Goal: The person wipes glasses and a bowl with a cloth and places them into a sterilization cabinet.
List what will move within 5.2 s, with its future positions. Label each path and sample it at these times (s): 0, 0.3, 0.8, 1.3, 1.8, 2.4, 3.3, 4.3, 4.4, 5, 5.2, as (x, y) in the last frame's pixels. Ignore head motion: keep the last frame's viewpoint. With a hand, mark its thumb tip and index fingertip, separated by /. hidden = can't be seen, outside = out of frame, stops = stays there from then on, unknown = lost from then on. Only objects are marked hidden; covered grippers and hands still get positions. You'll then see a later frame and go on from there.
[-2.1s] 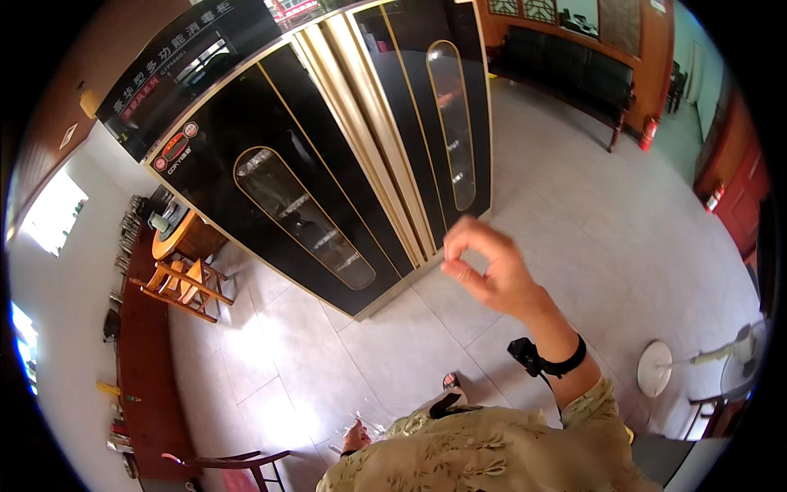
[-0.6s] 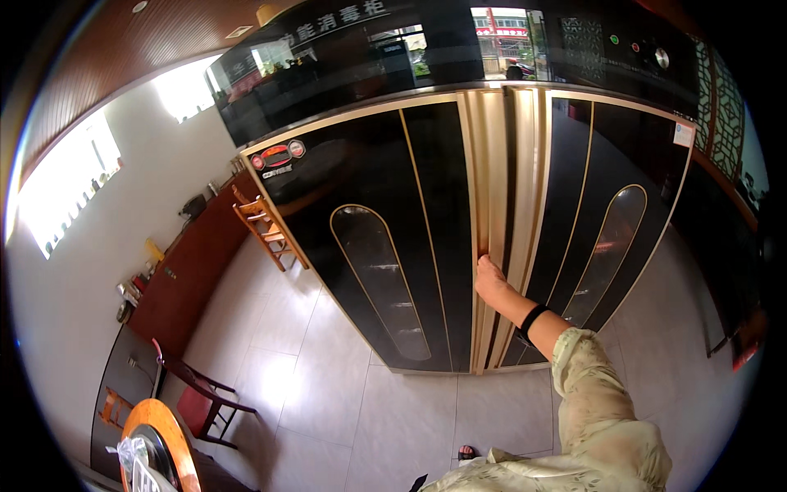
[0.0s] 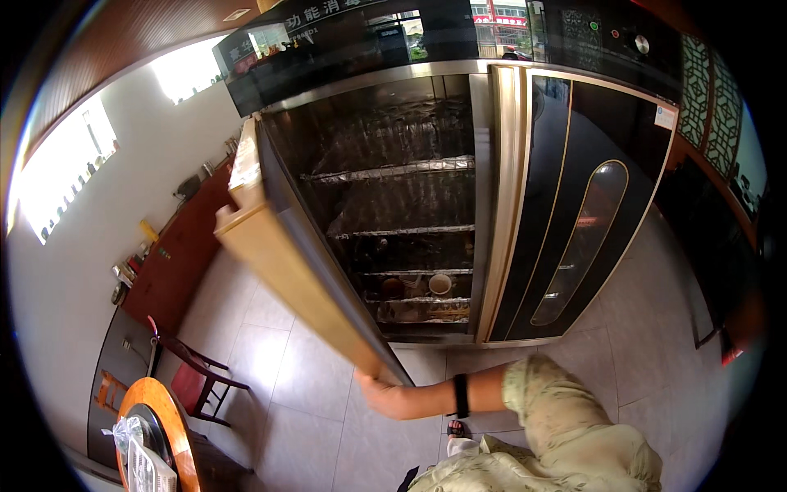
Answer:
black cabinet door with gold trim and logo sticker: (301, 252) (268, 275) (233, 278) stops
clear glass mug: hidden hidden (406, 454) (404, 379) (386, 341) (361, 172) (332, 135) (332, 138) (332, 138) hidden hidden
clear glass mug: hidden hidden (385, 452) (382, 395) (368, 370) (324, 380) (334, 428) (322, 409) (322, 408) (303, 343) (298, 328)
clear glass mug: hidden hidden (367, 461) (360, 415) (336, 389) (297, 393) (326, 447) (310, 428) (309, 426) (281, 363) (278, 348)
left hand: (356, 469)/(357, 468) (363, 483)/(363, 480) (379, 451)/(386, 460) (380, 393)/(386, 403) (349, 374)/(364, 380) (307, 383)/(315, 389) (312, 438)/(323, 438) (304, 420)/(312, 419) (303, 418)/(312, 417) (292, 354)/(303, 352) (289, 338)/(301, 336)
right hand: (385, 387)/(375, 373) (328, 432)/(319, 424) (428, 452)/(429, 421) (420, 402)/(421, 388) (403, 358)/(401, 341) (374, 152)/(384, 146) (321, 143)/(339, 136) (329, 146)/(334, 129) (328, 145)/(334, 129) (311, 177)/(302, 160) (334, 249)/(321, 229)

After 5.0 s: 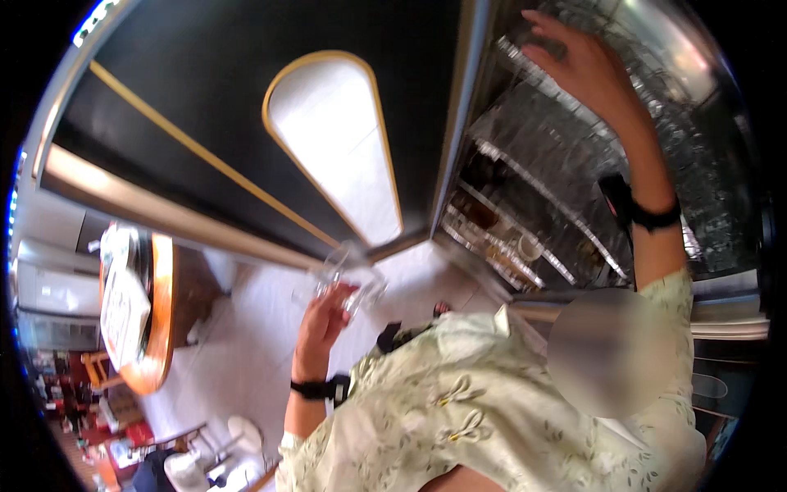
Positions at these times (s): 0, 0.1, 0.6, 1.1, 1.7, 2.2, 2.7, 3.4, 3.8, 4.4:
clear glass mug: (355, 274) (359, 267) (422, 245) (483, 234) (630, 56) (588, 28) (562, 24) (558, 25) (561, 23) (597, 22)
clear glass mug: (314, 292) (317, 283) (359, 264) (412, 268) (321, 299) (311, 318) (313, 321) (333, 292) (359, 283) (425, 241)
left hand: (334, 287)/(350, 286) (340, 278)/(359, 277) (386, 261)/(413, 264) (400, 270)/(435, 263) (319, 292)/(342, 289) (305, 313)/(324, 308) (305, 317)/(321, 311) (335, 299)/(350, 306) (360, 304)/(367, 312) (383, 254)/(395, 273)
right hand: (531, 61)/(530, 21) (490, 203)/(486, 147) (453, 287)/(433, 241) (505, 264)/(496, 217) (662, 61)/(655, 68) (569, 20)/(596, 44) (542, 11)/(573, 38) (537, 30)/(575, 16) (535, 31)/(587, 16) (504, 242)/(533, 172)

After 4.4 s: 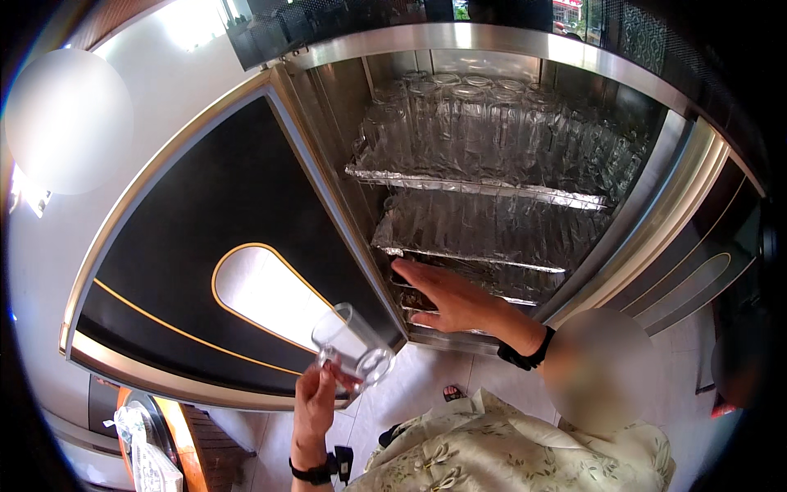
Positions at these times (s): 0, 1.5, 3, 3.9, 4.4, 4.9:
clear glass mug: (352, 347) (437, 129) (437, 101) hidden hidden hidden
left hand: (325, 367)/(343, 378) (324, 374)/(316, 356) (321, 385)/(321, 377) (330, 451)/(327, 443) outside outside
right hand: (415, 318)/(402, 260) (451, 144)/(442, 87) (447, 125)/(427, 87) (442, 396)/(424, 387) (346, 455)/(332, 446) (273, 462)/(264, 456)

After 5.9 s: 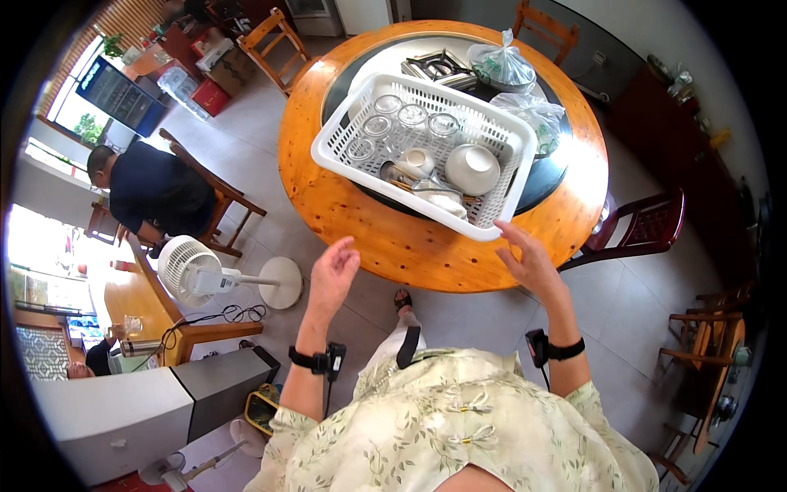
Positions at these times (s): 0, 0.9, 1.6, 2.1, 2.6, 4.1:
clear glass mug: (360, 153) (361, 146) (360, 123) (399, 112) (407, 124) (436, 95)
off-white wiping cloth: (440, 200) (439, 198) (480, 186) (454, 142) (417, 131) (445, 113)
left hand: (357, 257)/(351, 240) (373, 171)/(354, 141) (364, 144)/(348, 117) (382, 159)/(356, 103) (381, 162)/(384, 85) (395, 130)/(398, 57)
right hand: (499, 250)/(496, 223) (454, 206)/(453, 201) (489, 190)/(484, 181) (485, 123)/(458, 128) (510, 240)/(425, 151) (582, 133)/(458, 82)

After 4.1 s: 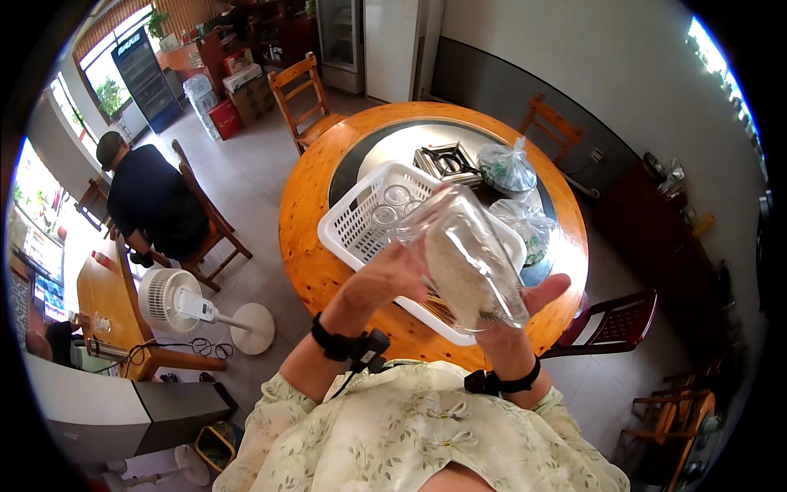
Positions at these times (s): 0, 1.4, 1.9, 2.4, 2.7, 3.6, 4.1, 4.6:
clear glass mug: (465, 256) (440, 253) (402, 232) (425, 256) (418, 262) (442, 293) (418, 314) (394, 311)
off-white wiping cloth: (467, 273) (443, 259) (503, 252) (451, 252) (443, 266) (439, 258) (438, 254) (408, 264)
left hand: (427, 286)/(435, 193) (431, 261)/(416, 208) (393, 240)/(378, 204) (441, 307)/(413, 227) (420, 283)/(390, 218) (426, 313)/(443, 302) (404, 294)/(406, 283) (354, 272)/(369, 290)
right hand: (568, 288)/(480, 229) (422, 334)/(421, 254) (526, 253)/(533, 229) (468, 288)/(465, 231) (484, 274)/(458, 244) (490, 251)/(453, 241) (458, 273)/(453, 243) (422, 298)/(426, 245)

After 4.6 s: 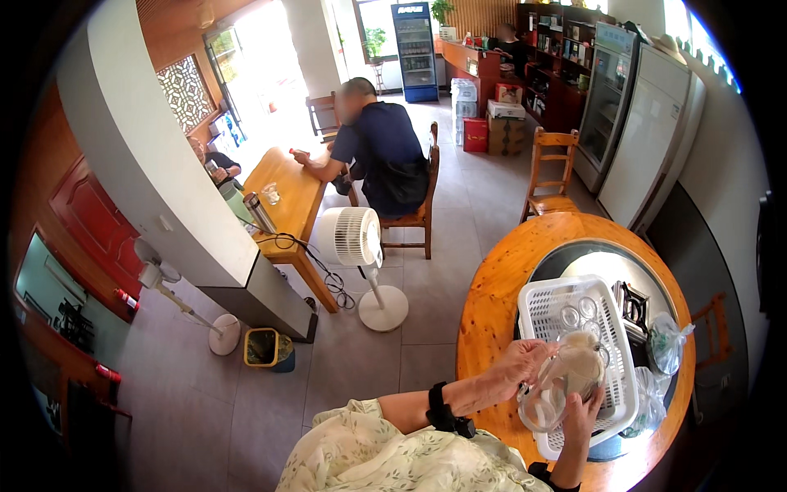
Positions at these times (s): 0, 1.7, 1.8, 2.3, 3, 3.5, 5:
clear glass mug: (553, 387) (487, 335) (488, 334) hidden hidden hidden (529, 347)
clear glass mug: (568, 319) (568, 319) (568, 319) (568, 319) (568, 319) (567, 316) (657, 404)
off-white wiping cloth: (580, 364) (575, 451) (573, 452) (578, 457) outside (603, 479) (606, 416)
left hand: (554, 342)/(550, 361) (479, 333)/(477, 342) (479, 334)/(479, 343) (544, 310)/(540, 297) (556, 339)/(549, 335) (552, 325)/(552, 327) (629, 366)/(610, 383)
right hand: (575, 394)/(597, 360) (594, 458)/(591, 454) (590, 459)/(587, 454) (593, 465)/(589, 460) outside (615, 489)/(612, 481) (619, 404)/(614, 382)

